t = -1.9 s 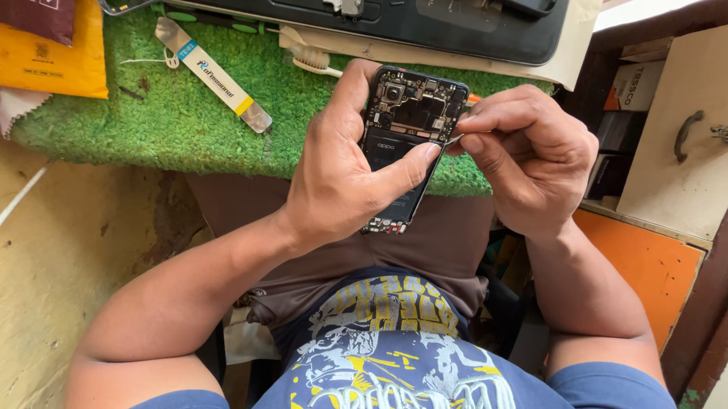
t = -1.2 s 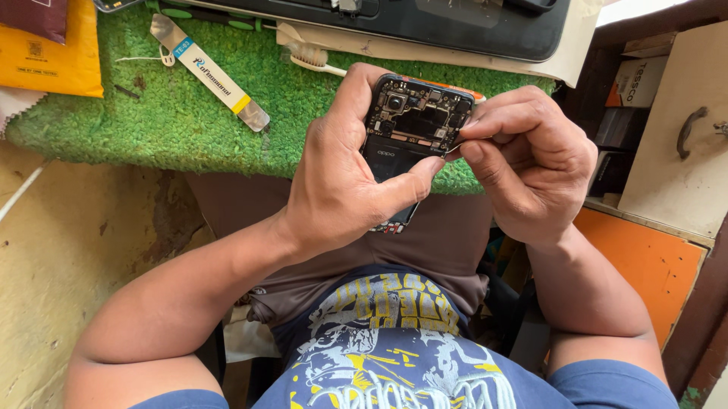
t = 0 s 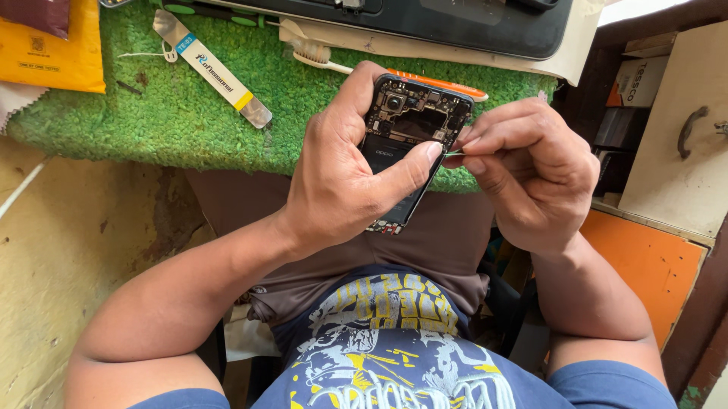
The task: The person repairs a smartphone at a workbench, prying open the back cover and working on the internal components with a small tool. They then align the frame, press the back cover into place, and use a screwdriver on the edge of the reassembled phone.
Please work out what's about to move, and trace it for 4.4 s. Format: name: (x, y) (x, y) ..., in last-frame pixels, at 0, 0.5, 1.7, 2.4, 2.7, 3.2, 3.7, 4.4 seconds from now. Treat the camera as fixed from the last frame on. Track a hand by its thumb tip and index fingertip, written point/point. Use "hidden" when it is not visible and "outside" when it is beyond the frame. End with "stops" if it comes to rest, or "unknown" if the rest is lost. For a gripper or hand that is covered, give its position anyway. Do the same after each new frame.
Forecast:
opened black smartphone: (407, 150) (407, 151) (420, 163) (430, 179) (427, 175) (418, 161) (414, 149) (429, 151)
left hand: (436, 150)/(411, 113) (437, 150)/(413, 115) (449, 179)/(411, 140) (453, 192)/(417, 155) (450, 186)/(411, 151) (439, 179)/(406, 131) (434, 165)/(407, 111) (437, 177)/(421, 112)
right hand: (470, 153)/(479, 147) (433, 193)/(448, 173) (464, 174)/(479, 165) (464, 185)/(473, 171) (462, 185)/(473, 169) (459, 175)/(485, 142) (455, 156)/(455, 147) (460, 150)/(471, 147)

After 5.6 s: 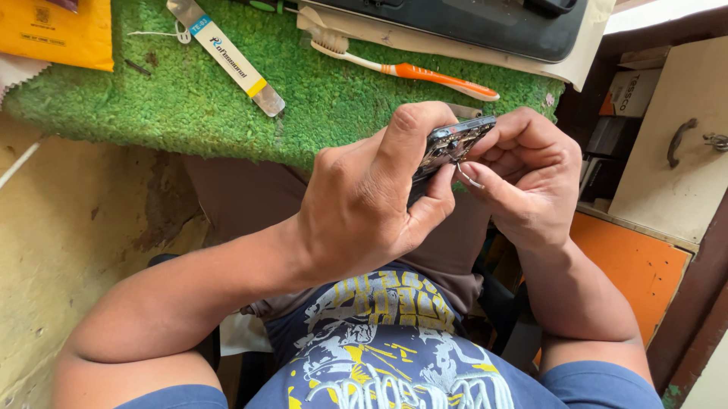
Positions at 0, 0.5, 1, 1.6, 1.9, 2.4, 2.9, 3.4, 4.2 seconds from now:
opened black smartphone: (449, 148) (448, 149) (439, 149) (416, 147) (414, 148) (420, 154) (419, 154) (422, 161) (431, 166)
left hand: (450, 170)/(447, 112) (449, 169)/(447, 112) (446, 166)/(438, 111) (441, 165)/(403, 117) (440, 165)/(399, 119) (442, 171)/(408, 125) (442, 173)/(405, 130) (447, 174)/(409, 132) (454, 181)/(414, 142)
right hand: (469, 163)/(485, 155) (463, 166)/(474, 149) (458, 163)/(464, 145) (449, 170)/(457, 153) (446, 170)/(456, 151) (446, 171)/(454, 152) (447, 173)/(451, 152) (454, 177)/(460, 158) (461, 179)/(464, 169)

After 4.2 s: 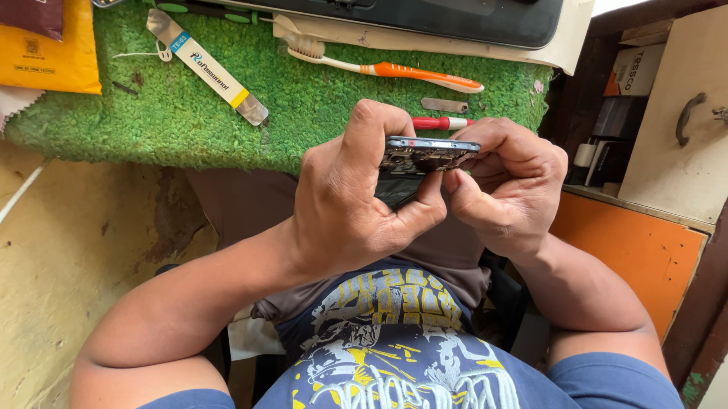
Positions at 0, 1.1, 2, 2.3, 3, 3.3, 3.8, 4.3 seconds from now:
opened black smartphone: (421, 162) (427, 169) (417, 154) (418, 157) (411, 147) (414, 148) (415, 148) (412, 153)
left hand: (443, 176)/(398, 140) (446, 182)/(409, 148) (434, 172)/(396, 123) (436, 170)/(398, 128) (437, 147)/(396, 95) (434, 154)/(395, 108) (432, 161)/(397, 104) (424, 171)/(394, 114)
right hand: (453, 173)/(457, 163) (453, 179)/(456, 165) (456, 170)/(461, 154) (454, 172)/(467, 158) (444, 181)/(453, 135) (442, 169)/(449, 151) stops

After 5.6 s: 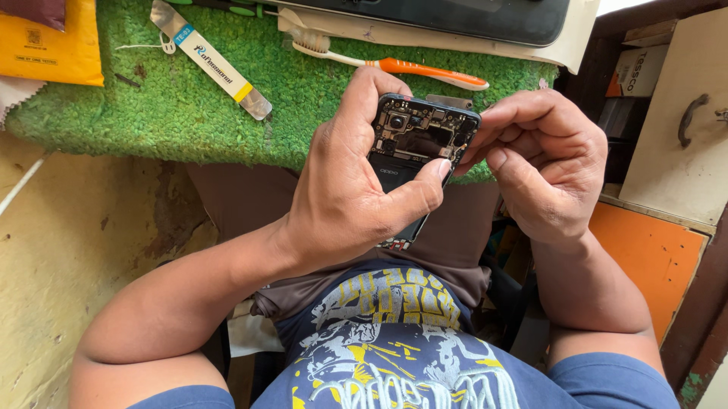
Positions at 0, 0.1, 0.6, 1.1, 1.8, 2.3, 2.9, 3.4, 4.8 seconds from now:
opened black smartphone: (416, 157) (417, 157) (418, 158) (424, 158) (427, 157) (428, 152) (431, 148) (437, 152) (443, 157)
left hand: (444, 170)/(404, 112) (440, 173)/(404, 109) (442, 175)/(410, 111) (449, 176)/(409, 118) (453, 175)/(414, 122) (454, 169)/(421, 118) (456, 170)/(423, 112) (448, 174)/(424, 131) (456, 176)/(437, 123)
right hand: (495, 148)/(493, 127) (496, 147)/(492, 127) (499, 152)/(504, 118) (466, 154)/(479, 147) (459, 149)/(471, 144) (461, 148)/(472, 138) (474, 158)/(509, 129) (469, 163)/(507, 127) (467, 161)/(505, 129)

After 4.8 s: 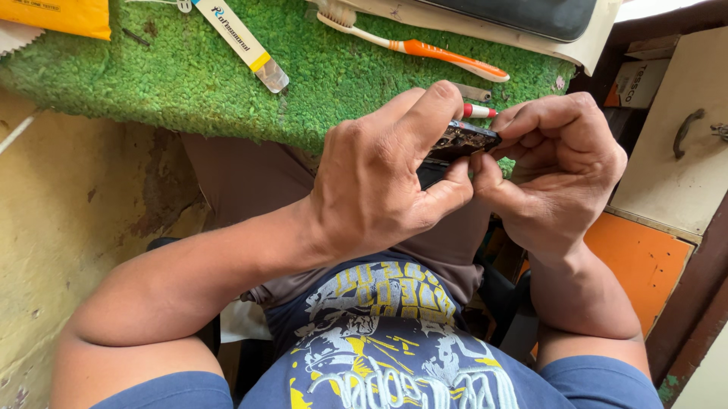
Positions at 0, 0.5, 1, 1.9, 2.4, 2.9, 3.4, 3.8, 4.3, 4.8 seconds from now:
opened black smartphone: (456, 148) (447, 138) (441, 146) (452, 167) (460, 173) (464, 175) (463, 178) (469, 178) (474, 177) (478, 178)
left hand: (469, 166)/(456, 110) (470, 157)/(438, 112) (474, 159)/(435, 126) (476, 181)/(442, 145) (480, 182)/(449, 147) (486, 190)/(444, 153) (485, 192)/(444, 156) (487, 191)/(448, 159) (483, 189)/(457, 151) (486, 190)/(460, 157)
right hand: (478, 154)/(519, 124) (483, 148)/(518, 126) (485, 165)/(521, 136) (495, 172)/(525, 167) (495, 175)/(521, 175) (495, 176)/(522, 174) (491, 176)/(523, 182) (490, 174)/(523, 179) (485, 172)/(515, 175) (488, 178)/(517, 179)

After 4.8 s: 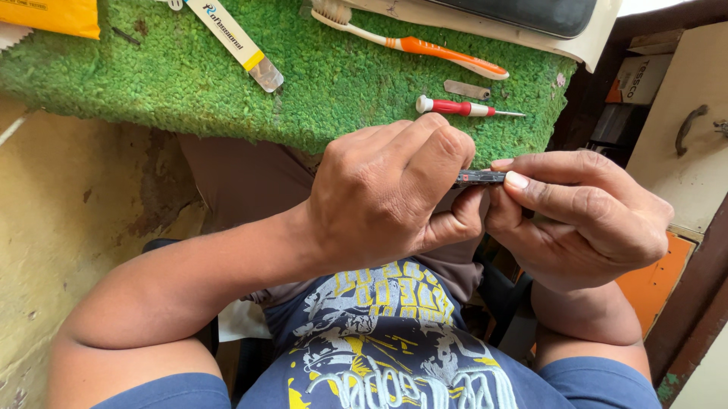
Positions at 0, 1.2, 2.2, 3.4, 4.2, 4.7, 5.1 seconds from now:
opened black smartphone: (477, 178) (476, 178) (468, 178) (456, 155) (464, 155) stops
left hand: (485, 191)/(458, 158) (485, 189)/(458, 152) (476, 192)/(459, 147) (464, 173)/(439, 131) (464, 176)/(444, 129) (466, 175)/(444, 136) (465, 177)/(445, 139)
right hand: (487, 178)/(517, 179) (482, 183)/(516, 179) (487, 179)/(516, 181) (491, 158)/(524, 143) (489, 165)/(531, 142) (486, 167)/(529, 147) (488, 166)/(525, 152)

